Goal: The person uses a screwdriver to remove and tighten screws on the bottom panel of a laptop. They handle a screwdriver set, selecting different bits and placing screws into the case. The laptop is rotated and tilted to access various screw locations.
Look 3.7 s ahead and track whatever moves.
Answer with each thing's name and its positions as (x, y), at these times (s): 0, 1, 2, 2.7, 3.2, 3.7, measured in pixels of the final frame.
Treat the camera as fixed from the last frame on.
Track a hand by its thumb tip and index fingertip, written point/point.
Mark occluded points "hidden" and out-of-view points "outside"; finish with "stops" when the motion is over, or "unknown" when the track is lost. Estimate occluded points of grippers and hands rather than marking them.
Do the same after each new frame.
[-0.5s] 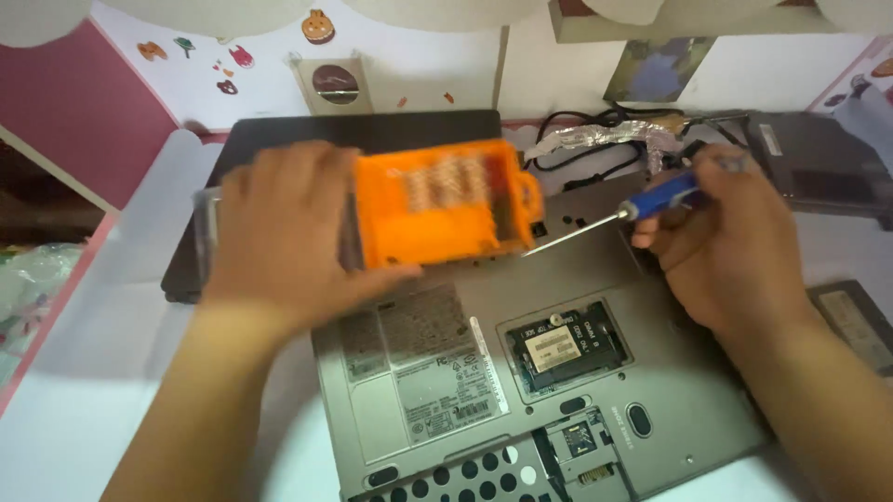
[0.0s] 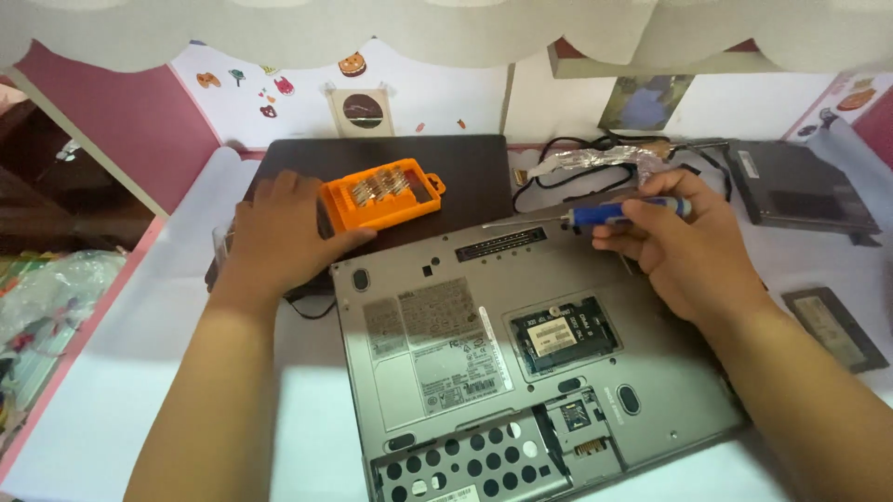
orange screwdriver bit case with clear lid: (328, 212) (323, 229) stops
blue-handled screwdriver: (586, 215) (743, 234) (684, 349) (668, 201) (720, 304) (714, 314)
left hand: (371, 233)/(322, 198) (519, 380)/(520, 306) (528, 389)/(533, 315) (518, 393)/(527, 320) (505, 383)/(512, 301) (503, 381)/(510, 294)
right hand: (631, 201)/(650, 198) (774, 221)/(768, 175) (729, 356)/(698, 329) (715, 214)/(751, 213) (707, 287)/(726, 289) (717, 286)/(704, 287)

